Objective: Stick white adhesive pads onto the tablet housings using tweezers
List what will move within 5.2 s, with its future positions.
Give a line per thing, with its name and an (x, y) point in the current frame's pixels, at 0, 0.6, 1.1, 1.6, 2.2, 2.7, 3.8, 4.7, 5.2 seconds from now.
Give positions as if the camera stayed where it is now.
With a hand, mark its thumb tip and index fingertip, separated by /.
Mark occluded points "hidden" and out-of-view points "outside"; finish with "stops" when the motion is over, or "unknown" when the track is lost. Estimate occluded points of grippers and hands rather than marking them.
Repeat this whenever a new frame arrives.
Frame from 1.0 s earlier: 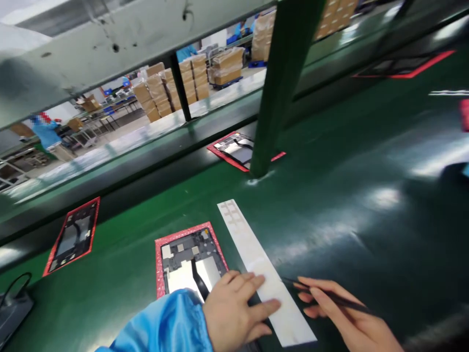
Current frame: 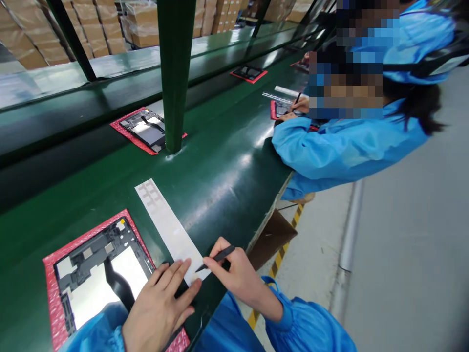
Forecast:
black tweezers: (216, 258) (216, 257) (217, 259) (185, 260) (177, 261) (177, 262) (178, 261) (157, 266) (152, 267)
white adhesive pad: hidden hidden (194, 278) (158, 290) (153, 291) (153, 290) hidden hidden hidden
left hand: (192, 301)/(201, 280) (189, 300)/(201, 280) (189, 304)/(205, 283) (141, 321)/(147, 307) (139, 306)/(146, 288) (139, 306)/(147, 287) (141, 306)/(159, 288) (146, 306)/(147, 281) (145, 305)/(146, 282)
right hand: (204, 256)/(211, 264) (205, 257)/(211, 264) (207, 256)/(215, 261) (172, 260)/(184, 261) (162, 263)/(174, 264) (163, 263)/(174, 265) (166, 257)/(176, 262) (158, 289)/(137, 259) (160, 298)/(135, 260)

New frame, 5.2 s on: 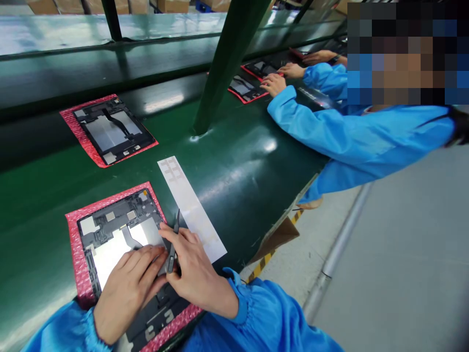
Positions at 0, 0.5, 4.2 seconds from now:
black tweezers: (174, 242) (212, 240) (247, 225)
left hand: (165, 274)/(166, 254) (158, 272)/(172, 262) unknown
right hand: (180, 270)/(158, 232) (193, 256)/(188, 229) (241, 220)/(231, 224)

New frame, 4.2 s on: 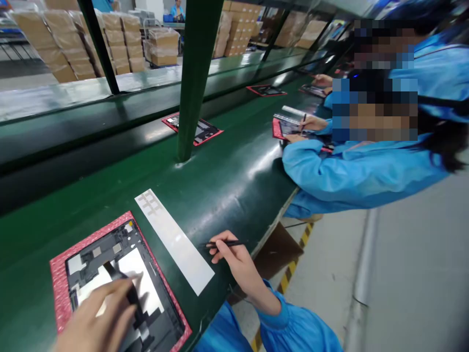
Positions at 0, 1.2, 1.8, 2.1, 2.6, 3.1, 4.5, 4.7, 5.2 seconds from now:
black tweezers: (224, 243) (221, 252) (221, 251) (220, 250) (197, 253) (186, 264) (186, 264) (186, 264) (193, 259)
white adhesive pad: hidden hidden hidden hidden (170, 276) (159, 289) hidden hidden hidden
right hand: (216, 238)/(211, 244) (209, 248)/(212, 258) (209, 248)/(213, 258) (209, 247)/(214, 254) (186, 250)/(196, 254) (173, 264)/(180, 271) (172, 265)/(178, 274) (172, 265)/(178, 274) (181, 256)/(175, 253)

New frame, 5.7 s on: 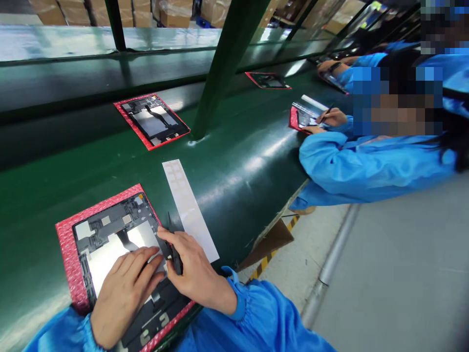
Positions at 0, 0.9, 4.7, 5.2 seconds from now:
black tweezers: (174, 246) (187, 252) hidden hidden
tablet housing on red bubble wrap: (152, 119) (152, 119) (144, 255) (146, 257)
left hand: (160, 273)/(162, 256) (151, 272)/(168, 263) (121, 280)/(116, 258) (107, 215)/(105, 200)
right hand: (173, 262)/(155, 233) (186, 262)/(172, 240) unknown

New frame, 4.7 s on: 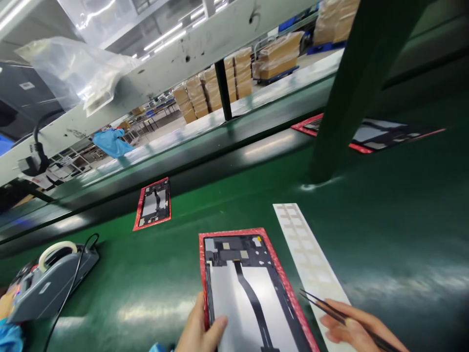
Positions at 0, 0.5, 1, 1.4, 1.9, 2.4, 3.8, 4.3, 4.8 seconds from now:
black tweezers: hidden hidden hidden (420, 335) (449, 341) outside outside outside outside
tablet housing on red bubble wrap: (249, 298) (251, 303) (255, 303) (268, 294) stops
left hand: (226, 313)/(220, 290) (217, 244)/(216, 231) (223, 244)/(225, 236) outside/(342, 320) (325, 347)/(333, 315) outside outside outside outside

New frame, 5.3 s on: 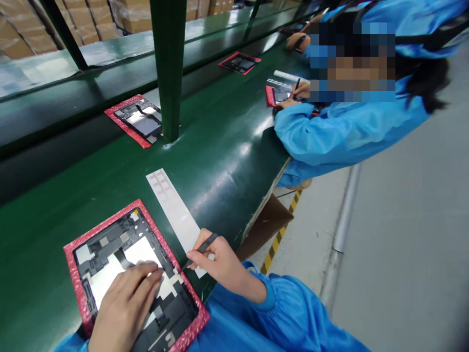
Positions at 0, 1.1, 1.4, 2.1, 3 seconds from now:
black tweezers: (201, 250) (193, 255) (194, 254) (195, 255) (172, 258)
left hand: (156, 284)/(162, 270) (156, 282)/(163, 271) (157, 283)/(163, 271) (161, 294)/(177, 279) (159, 286)/(164, 271)
right hand: (187, 252)/(196, 253) (180, 255)/(188, 259) (180, 254)/(188, 260) (184, 250)/(190, 258) (174, 280)/(152, 251)

